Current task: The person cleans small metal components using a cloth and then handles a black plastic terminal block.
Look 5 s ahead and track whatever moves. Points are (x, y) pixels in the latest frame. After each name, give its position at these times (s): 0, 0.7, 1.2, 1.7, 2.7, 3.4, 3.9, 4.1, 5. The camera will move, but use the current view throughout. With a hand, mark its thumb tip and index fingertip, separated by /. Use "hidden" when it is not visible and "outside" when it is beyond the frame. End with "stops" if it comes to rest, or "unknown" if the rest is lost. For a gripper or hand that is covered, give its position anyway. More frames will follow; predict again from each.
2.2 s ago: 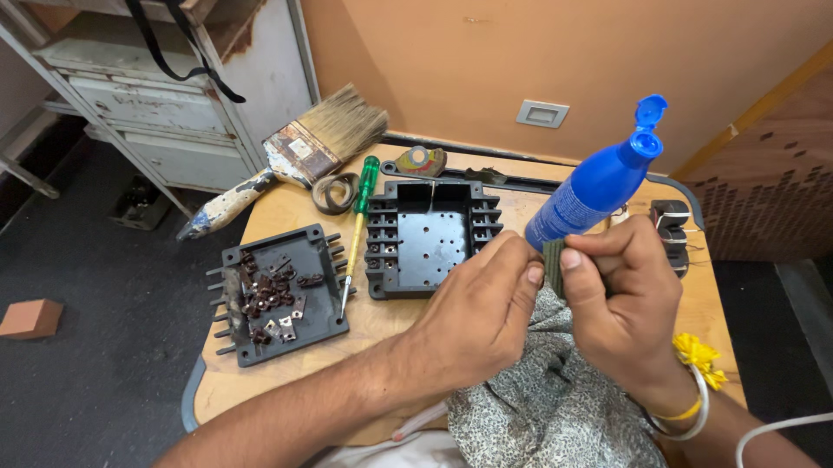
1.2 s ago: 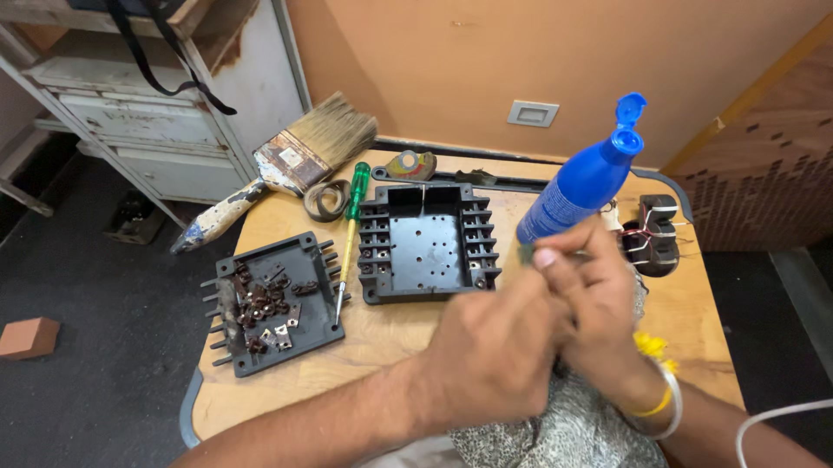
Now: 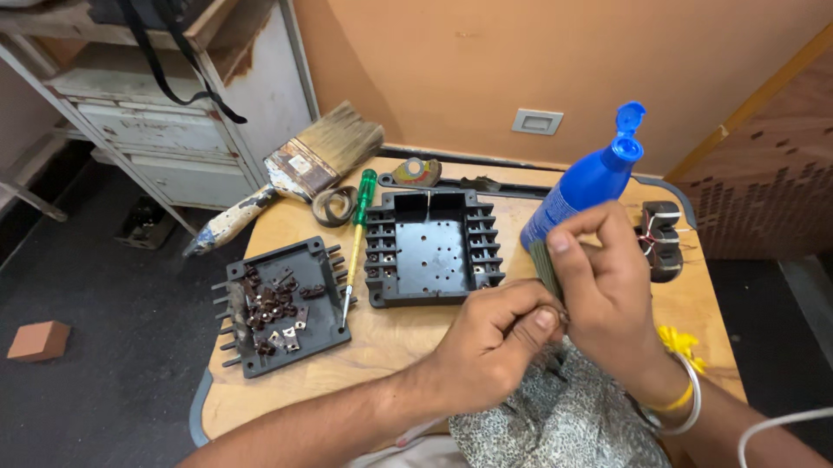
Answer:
dark green sandpaper piece: (544, 266) (538, 274) (548, 274) (541, 285) (544, 288) (551, 281) (538, 276) (546, 282) (564, 304)
small metal contact piece: (564, 315) hidden hidden hidden hidden (525, 268) hidden hidden (547, 300)
left hand: (546, 302)/(546, 326) (535, 286)/(542, 308) (542, 299)/(543, 326) (526, 277)/(525, 309) (537, 290)/(538, 313) (506, 260)/(502, 291) (529, 286)/(525, 314) (531, 287)/(528, 317) (532, 301)/(537, 308)
right hand: (563, 243)/(566, 242) (550, 253)/(557, 254) (561, 247)/(571, 251) (554, 265)/(565, 265) (555, 261)/(558, 268) (563, 246)/(560, 261) (555, 254)/(557, 258) (556, 254)/(558, 266) (587, 288)/(587, 274)

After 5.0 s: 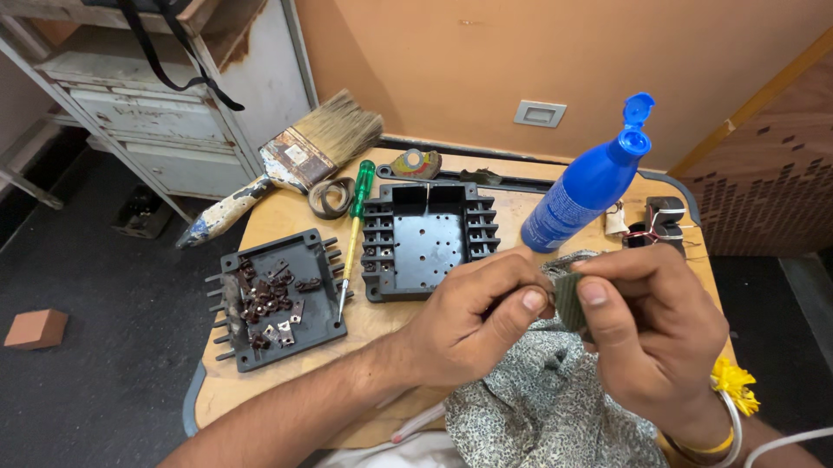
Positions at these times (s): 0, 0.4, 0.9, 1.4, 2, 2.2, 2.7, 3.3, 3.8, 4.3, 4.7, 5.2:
dark green sandpaper piece: (568, 299) (561, 299) (553, 287) (551, 275) (579, 281) (558, 280) (554, 282) (559, 274) (555, 274) (618, 294) (594, 288) (545, 286)
small metal contact piece: (551, 295) (546, 290) hidden hidden (538, 264) (539, 277) hidden hidden hidden (545, 272) (551, 295) hidden
left hand: (535, 296)/(540, 303) (533, 294)/(532, 302) (539, 284)/(531, 293) (529, 263)/(526, 282) (524, 265)/(533, 276) (527, 275)/(549, 275) (536, 290)/(548, 288) (535, 271)/(539, 280) (529, 262)/(538, 276) (529, 277)/(539, 284) (541, 294)/(545, 302) (542, 283)/(554, 293)
right hand: (593, 282)/(593, 269) (578, 287)/(587, 277) (570, 274)/(584, 272) (564, 260)/(575, 259) (606, 264)/(608, 254) (574, 271)/(583, 248) (572, 263)/(574, 249) (583, 254)/(586, 240) (576, 259)/(576, 242) (643, 276)/(639, 256) (609, 284)/(625, 245) (570, 280)/(555, 257)

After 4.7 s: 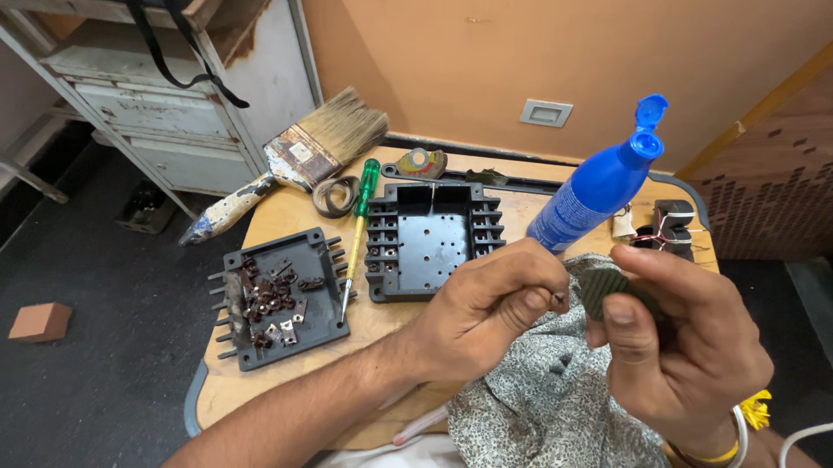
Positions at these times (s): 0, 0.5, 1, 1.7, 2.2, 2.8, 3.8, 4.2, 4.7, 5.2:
dark green sandpaper piece: (603, 291) (552, 288) (530, 271) (542, 278) (543, 275) (541, 284) (528, 298) (594, 281) (537, 288) (537, 282)
small metal contact piece: (558, 298) hidden hidden hidden hidden hidden hidden (543, 291) (524, 281) (527, 281)
left hand: (549, 296)/(552, 304) (548, 285)/(560, 295) (539, 275)/(555, 282) (548, 290)/(569, 287) (535, 281)/(552, 295) (527, 270)/(544, 282) (522, 280)/(538, 289) (536, 287)/(543, 305) (526, 274)/(535, 293) (530, 282)/(546, 294)
right hand: (618, 287)/(635, 248) (577, 282)/(563, 259) (554, 261)/(555, 247) (570, 269)/(572, 267) (569, 267)/(573, 262) (562, 270)/(571, 269) (548, 290)/(567, 285) (618, 251)/(607, 266) (554, 283)/(563, 270) (557, 268)/(558, 266)

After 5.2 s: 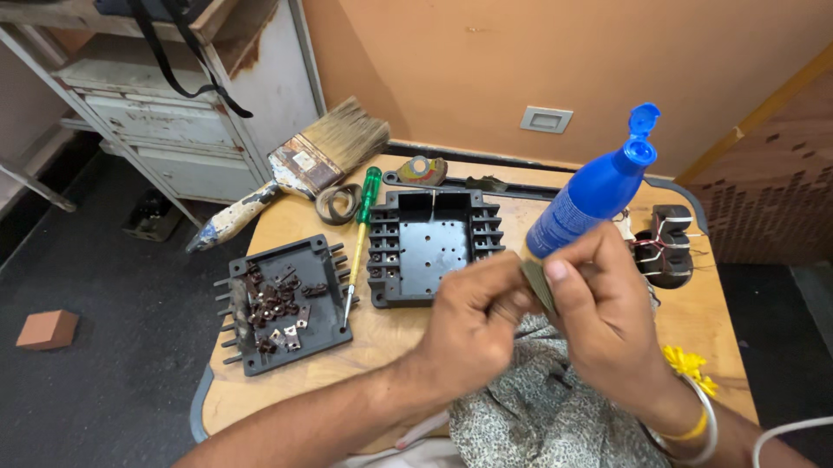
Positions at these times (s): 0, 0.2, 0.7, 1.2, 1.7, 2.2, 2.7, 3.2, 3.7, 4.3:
dark green sandpaper piece: (538, 283) (538, 282) (564, 279) (568, 287) (554, 292) (551, 295) (550, 293) (542, 289) (545, 277) hidden
small metal contact piece: (528, 283) (530, 283) (533, 283) (536, 271) hidden hidden hidden hidden hidden (552, 309)
left hand: (531, 284)/(546, 296) (529, 295)/(548, 301) (525, 284)/(538, 297) (515, 270)/(521, 305) (542, 291)/(541, 325) (527, 269)/(539, 298) (530, 277)/(541, 289) (530, 277)/(546, 295) (535, 283)/(537, 302) (540, 299)/(548, 318)
right hand: (558, 269)/(559, 268) (559, 268)/(561, 270) (587, 265)/(603, 260) (589, 274)/(588, 260) (569, 276)/(585, 268) (564, 272)/(562, 277) (562, 268)/(559, 276) (559, 270)/(560, 274) (563, 255)/(562, 268) (580, 223)/(579, 239)

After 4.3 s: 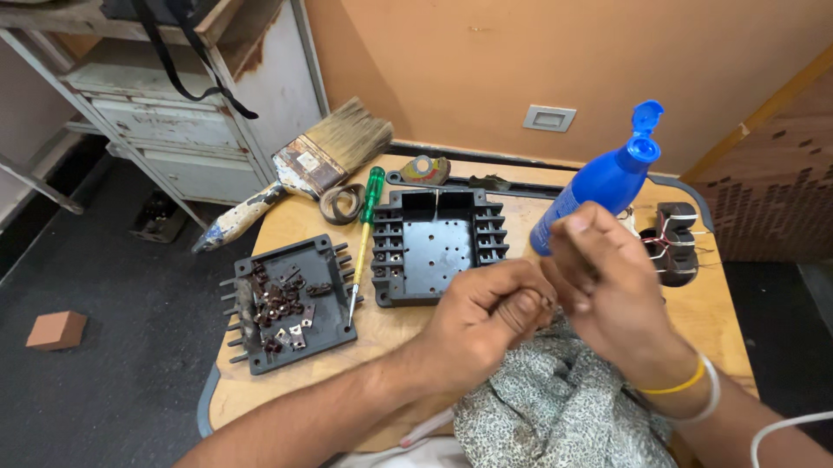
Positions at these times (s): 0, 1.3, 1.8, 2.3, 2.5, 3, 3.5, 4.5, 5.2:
dark green sandpaper piece: hidden (551, 286) (576, 284) (561, 280) (549, 269) (547, 276) (545, 261) (678, 337) (690, 327)
small metal contact piece: (552, 306) hidden (556, 275) (544, 274) hidden hidden hidden (555, 287) hidden
left hand: (540, 296)/(548, 315) (540, 291)/(539, 287) (547, 289)/(550, 272) (539, 288)/(539, 275) (549, 302)/(546, 285) (525, 281)/(525, 267) (562, 320)/(560, 304) (545, 302)/(546, 281) (535, 293)/(535, 279)
right hand: (579, 220)/(579, 236) (573, 274)/(587, 269) (604, 260)/(617, 257) (580, 265)/(603, 262) (570, 253)/(588, 255) (565, 257)/(587, 258) (561, 240)/(563, 247) (670, 321)/(681, 301) (558, 319)/(559, 284)

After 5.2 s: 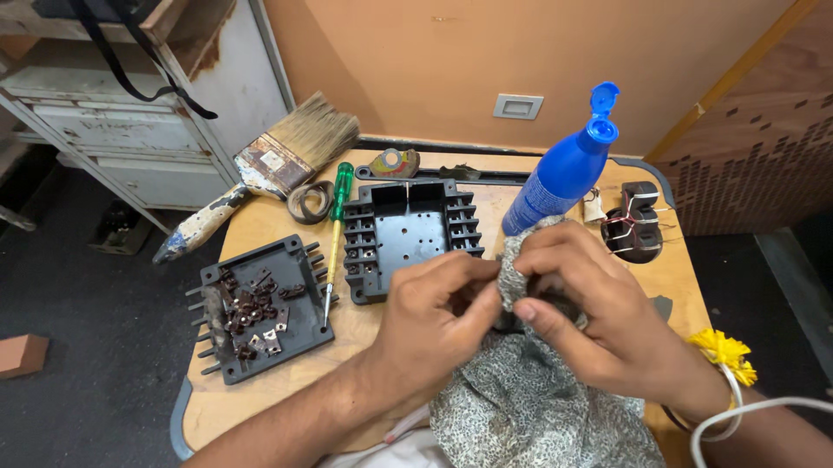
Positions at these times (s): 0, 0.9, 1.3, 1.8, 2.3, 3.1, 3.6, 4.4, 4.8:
small metal contact piece: hidden (506, 310) (515, 309) (511, 309) (518, 312) (530, 317) (516, 305) hidden hidden
left hand: (501, 285)/(501, 271) (498, 302)/(479, 334) (499, 305)/(513, 321) (518, 330)/(505, 341) (520, 340)/(515, 326) (522, 330)/(524, 307) (508, 317)/(514, 289) (511, 315)/(500, 302) (516, 321)/(509, 317)
right hand: (525, 309)/(524, 274) (537, 345)/(534, 321) (567, 300)/(567, 280) (515, 324)/(526, 308) (516, 301)/(533, 300) (530, 335)/(547, 322) (544, 310)/(533, 302) (529, 310)/(528, 287) (531, 328)/(530, 303)

